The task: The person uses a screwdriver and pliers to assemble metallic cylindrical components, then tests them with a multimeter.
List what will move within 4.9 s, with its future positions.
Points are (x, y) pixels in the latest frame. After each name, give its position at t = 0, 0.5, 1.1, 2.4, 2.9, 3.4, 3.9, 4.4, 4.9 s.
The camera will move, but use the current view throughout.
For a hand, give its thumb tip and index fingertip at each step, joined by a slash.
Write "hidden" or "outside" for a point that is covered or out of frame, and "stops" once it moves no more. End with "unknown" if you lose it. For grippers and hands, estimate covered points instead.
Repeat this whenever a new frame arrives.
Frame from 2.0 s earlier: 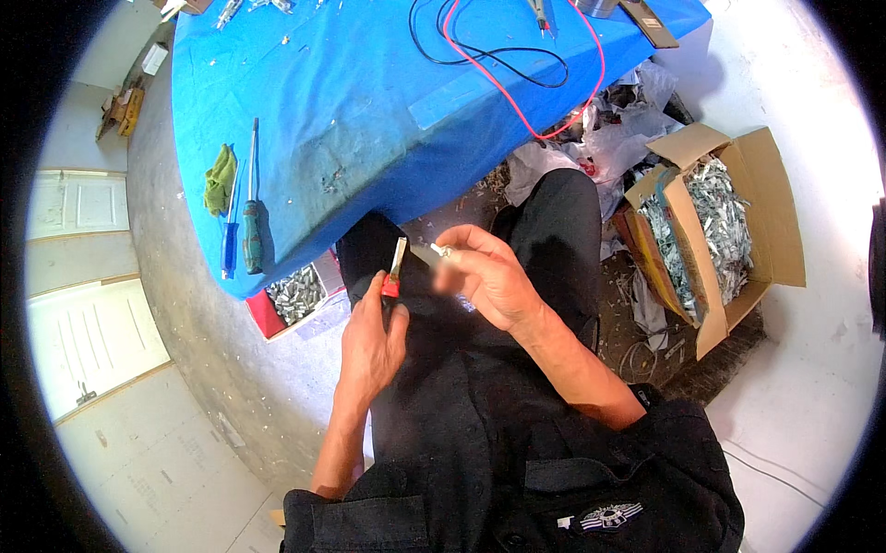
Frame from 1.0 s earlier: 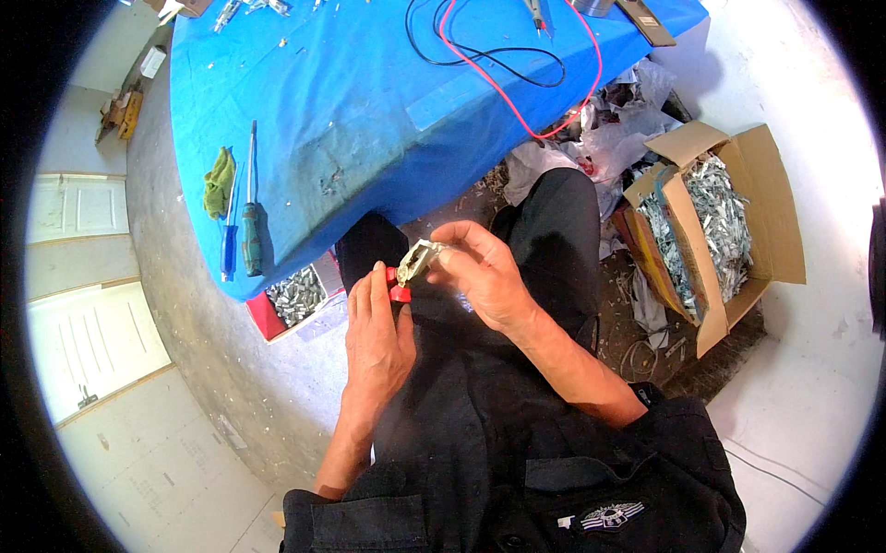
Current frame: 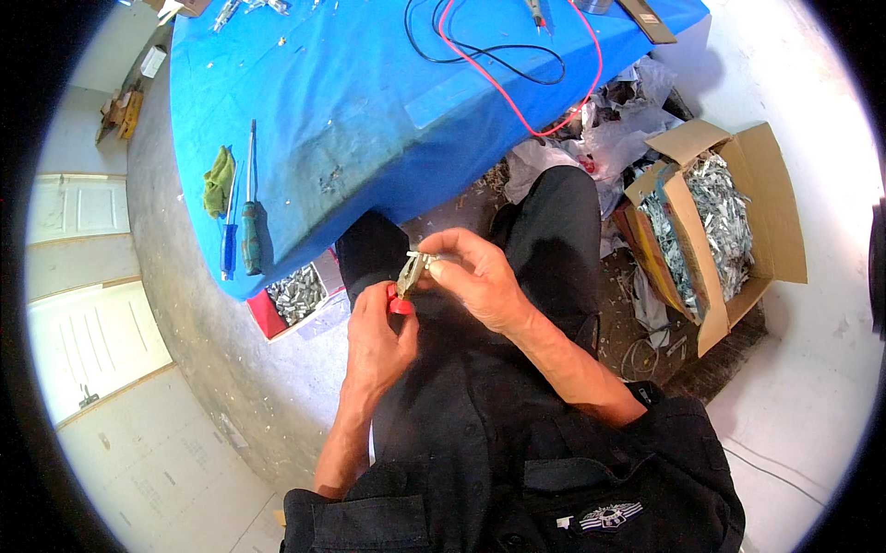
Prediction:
red-handled pliers: (403, 292) (393, 295) (354, 290) (289, 167) (300, 170) stops
teal-handled screwdriver: (251, 207) (251, 207) (251, 207) (251, 207) (253, 206) (295, 234) (312, 285) (317, 272) (316, 265)
small metal cylinder: (432, 260) (425, 265) (431, 254) (443, 217) (427, 188) (417, 178) (418, 172) (414, 166) (413, 166)
left hand: (408, 314)/(395, 290) (392, 314)/(384, 289) (359, 304)/(349, 285) (308, 176)/(278, 176) (255, 227)/(236, 228) (288, 272)/(281, 265) (302, 327)/(290, 300) (311, 317)/(302, 290) (311, 310)/(304, 287)
right hand: (433, 262)/(422, 250) (427, 278)/(422, 261) (426, 269)/(431, 244) (437, 226)/(435, 214) (419, 195)/(421, 187) (406, 187)/(412, 179) (409, 178)/(418, 167) (404, 176)/(414, 162) (403, 175)/(412, 165)

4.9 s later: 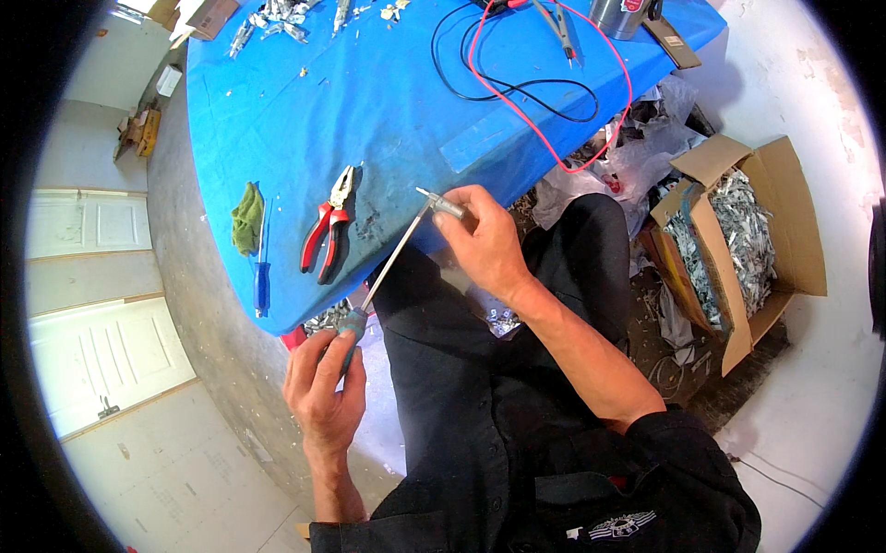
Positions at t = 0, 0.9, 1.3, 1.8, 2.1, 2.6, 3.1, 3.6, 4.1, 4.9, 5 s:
teal-handled screwdriver: (359, 315) (328, 304) (338, 305) (339, 302) (334, 289) (324, 267) (354, 267) (379, 290) (272, 274) (336, 293) (338, 289)
small metal cylinder: (448, 207) (445, 206) (444, 209) (442, 209) (443, 209) (441, 207) (443, 208) (442, 207) (478, 229) stops
left hand: (352, 354)/(347, 335) (316, 349)/(312, 321) (321, 348)/(319, 318) (321, 347)/(319, 319) (312, 339)/(315, 307) (303, 308)/(308, 266) (329, 312)/(336, 279) (370, 334)/(367, 307) (286, 312)/(265, 277) (335, 329)/(315, 300) (339, 323)/(319, 295)
right hand: (439, 217)/(447, 206) (438, 216)/(448, 204) (440, 216)/(450, 202) (440, 215)/(448, 203) (441, 216)/(448, 202) (440, 215)/(443, 201) (438, 215)/(449, 205) (434, 213)/(442, 198) (470, 240)/(480, 225) stops

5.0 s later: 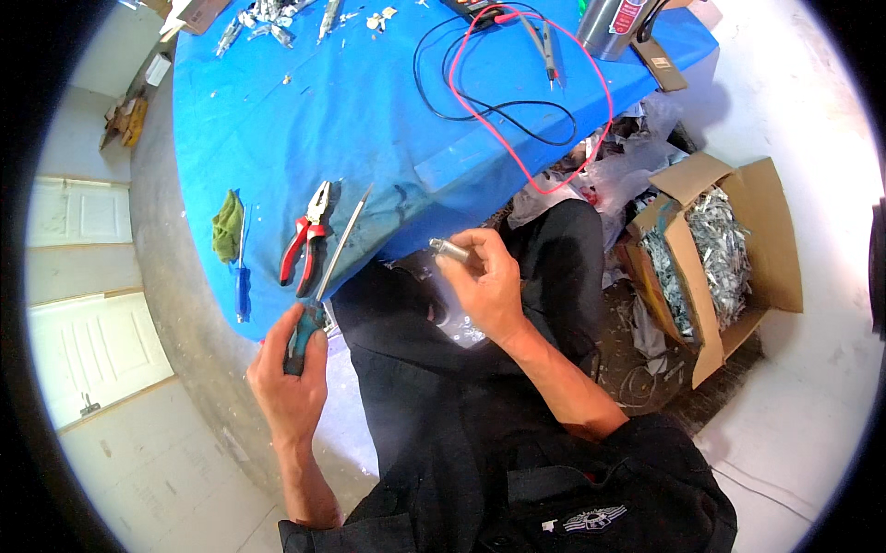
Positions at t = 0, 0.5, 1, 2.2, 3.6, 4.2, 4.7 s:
teal-handled screwdriver: (314, 304) (319, 305) (324, 310) (262, 266) (266, 250) stops
small metal cylinder: (451, 250) (461, 257) (461, 258) (482, 262) (427, 295) (466, 373) (429, 343)
left hand: (315, 337)/(296, 309) (320, 334)/(302, 311) (326, 339)/(306, 315) (269, 287)/(251, 272) (400, 314)/(404, 295) (406, 377)/(394, 353) (404, 349)/(403, 345)
right hand: (441, 258)/(454, 244) (446, 268)/(460, 253) (477, 258)/(473, 252) (492, 254)/(494, 251) (428, 327)/(426, 297) (451, 387)/(454, 361) (422, 354)/(419, 331)

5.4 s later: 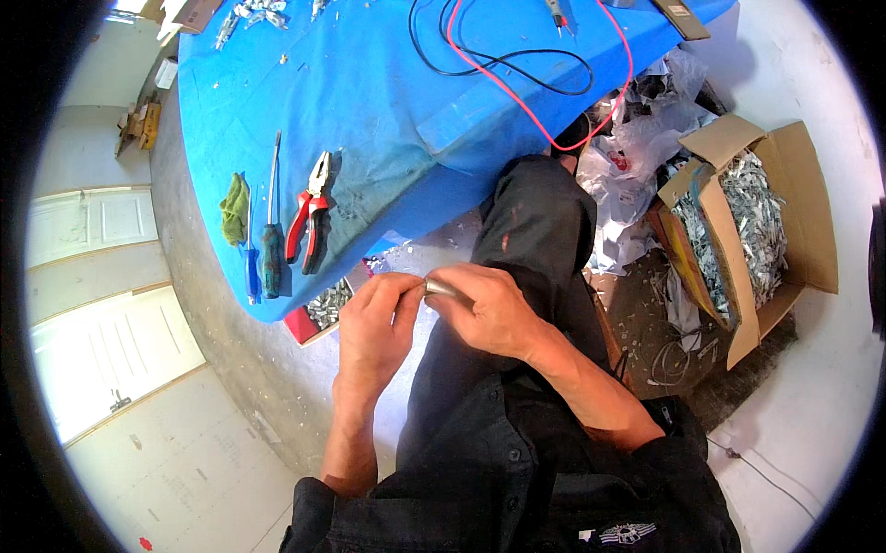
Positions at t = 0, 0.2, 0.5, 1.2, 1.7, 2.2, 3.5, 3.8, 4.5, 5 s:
red-handled pliers: (313, 202) (313, 202) (313, 202) (313, 202) (313, 202) (313, 202) (346, 100) (344, 97) (332, 99) (325, 97)
small metal cylinder: (443, 289) (440, 293) (432, 296) (446, 287) (446, 284) (438, 287) (420, 62) (429, 71) (406, 79) (401, 78)
left hand: (417, 289)/(413, 284) (414, 296)/(413, 294) (413, 300)/(408, 299) (374, 301)/(373, 300) (398, 298)/(395, 294) (420, 300)/(417, 297) (352, 156)/(344, 145) (355, 149)/(343, 135) (358, 150)/(347, 138) (361, 151)/(351, 137)
right hand: (432, 300)/(433, 281) (434, 306)/(433, 285) (437, 308)/(432, 290) (444, 303)/(433, 277) (442, 304)/(436, 276) (438, 297)/(428, 274) (411, 80)/(413, 58) (421, 84)/(421, 62) (411, 92)/(408, 65) (409, 89)/(402, 64)

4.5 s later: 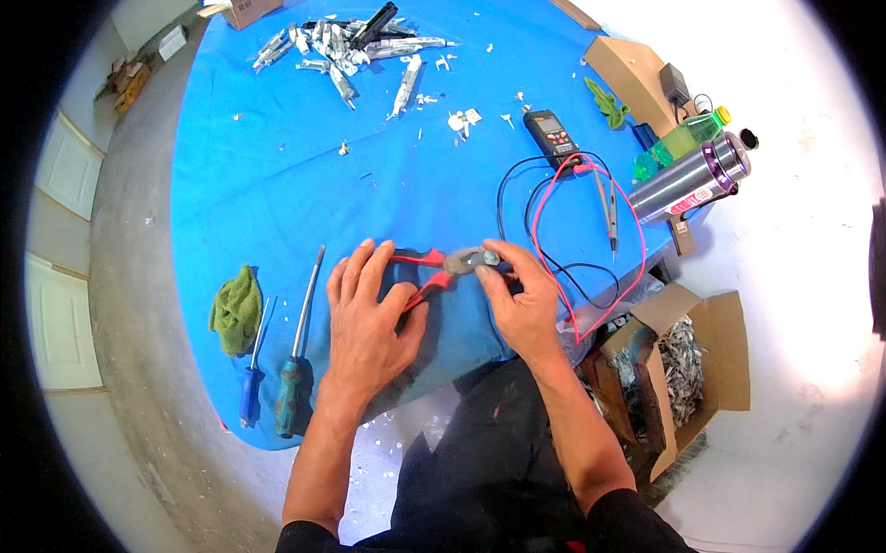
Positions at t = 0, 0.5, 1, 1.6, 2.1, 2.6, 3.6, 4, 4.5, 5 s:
red-lead multimeter probe: (604, 202) (604, 202) (604, 202) (604, 202) (604, 202) (600, 195) (450, 184) (401, 190) (423, 193) (428, 197)
black-lead multimeter probe: (612, 213) (612, 213) (612, 213) (612, 213) (612, 213) (608, 201) (541, 221) (559, 257) (567, 264) (567, 266)
left hand: (414, 308)/(408, 294) (418, 312)/(413, 295) (415, 311)/(411, 294) (414, 311)/(410, 295) (412, 311)/(395, 272) (388, 303)/(374, 274) (478, 200)/(477, 223) (411, 179)/(414, 177) (439, 194)/(437, 186) (444, 198)/(443, 190)
right hand: (484, 271)/(490, 244) (482, 267)/(484, 240) (484, 266)/(480, 241) (494, 272)/(503, 229) (580, 239)/(586, 222) (593, 213)/(601, 223) (500, 240)/(499, 246) (576, 242)/(551, 252) (570, 255)/(560, 259) (565, 254)/(554, 261)

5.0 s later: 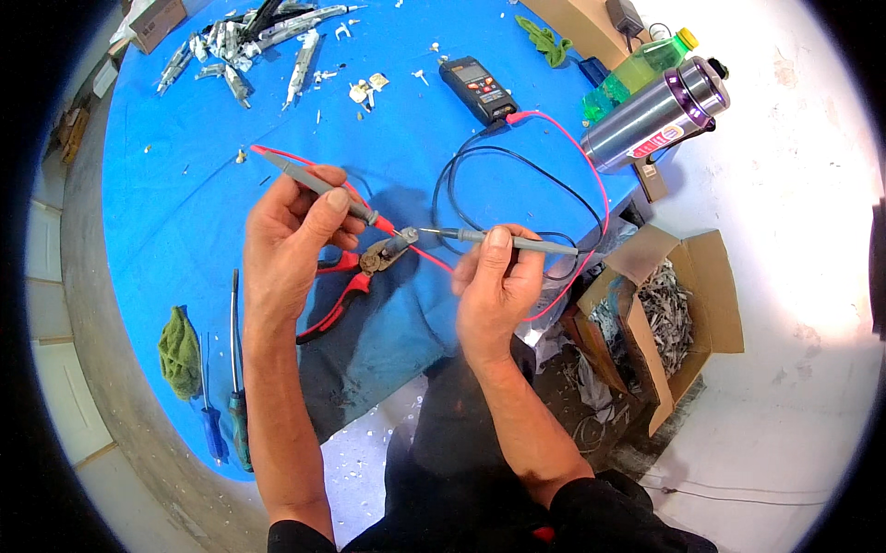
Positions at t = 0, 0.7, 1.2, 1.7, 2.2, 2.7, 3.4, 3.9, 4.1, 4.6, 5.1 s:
small metal cylinder: (403, 241) (403, 241) (403, 241) (403, 241) (403, 241) (403, 241) (403, 241) (403, 241) (403, 241) (403, 241) (354, 225)
red-lead multimeter probe: (327, 191) (327, 190) (327, 191) (327, 191) (326, 190) (325, 191) (324, 192) (483, 180) (570, 190) (546, 158) (570, 172)
black-lead multimeter probe: (507, 241) (505, 239) (504, 240) (505, 241) (504, 240) (504, 241) (504, 243) (531, 228) (566, 218) (565, 180) (581, 199)
right hand: (501, 228)/(491, 236) (499, 226)/(488, 235) (491, 227)/(484, 232) (494, 229)/(484, 234) (490, 228)/(484, 233) (492, 227)/(484, 236) (491, 229)/(484, 234) (518, 223)/(507, 215) (539, 232)/(527, 219) (548, 180)/(577, 158) (431, 282)/(442, 252)

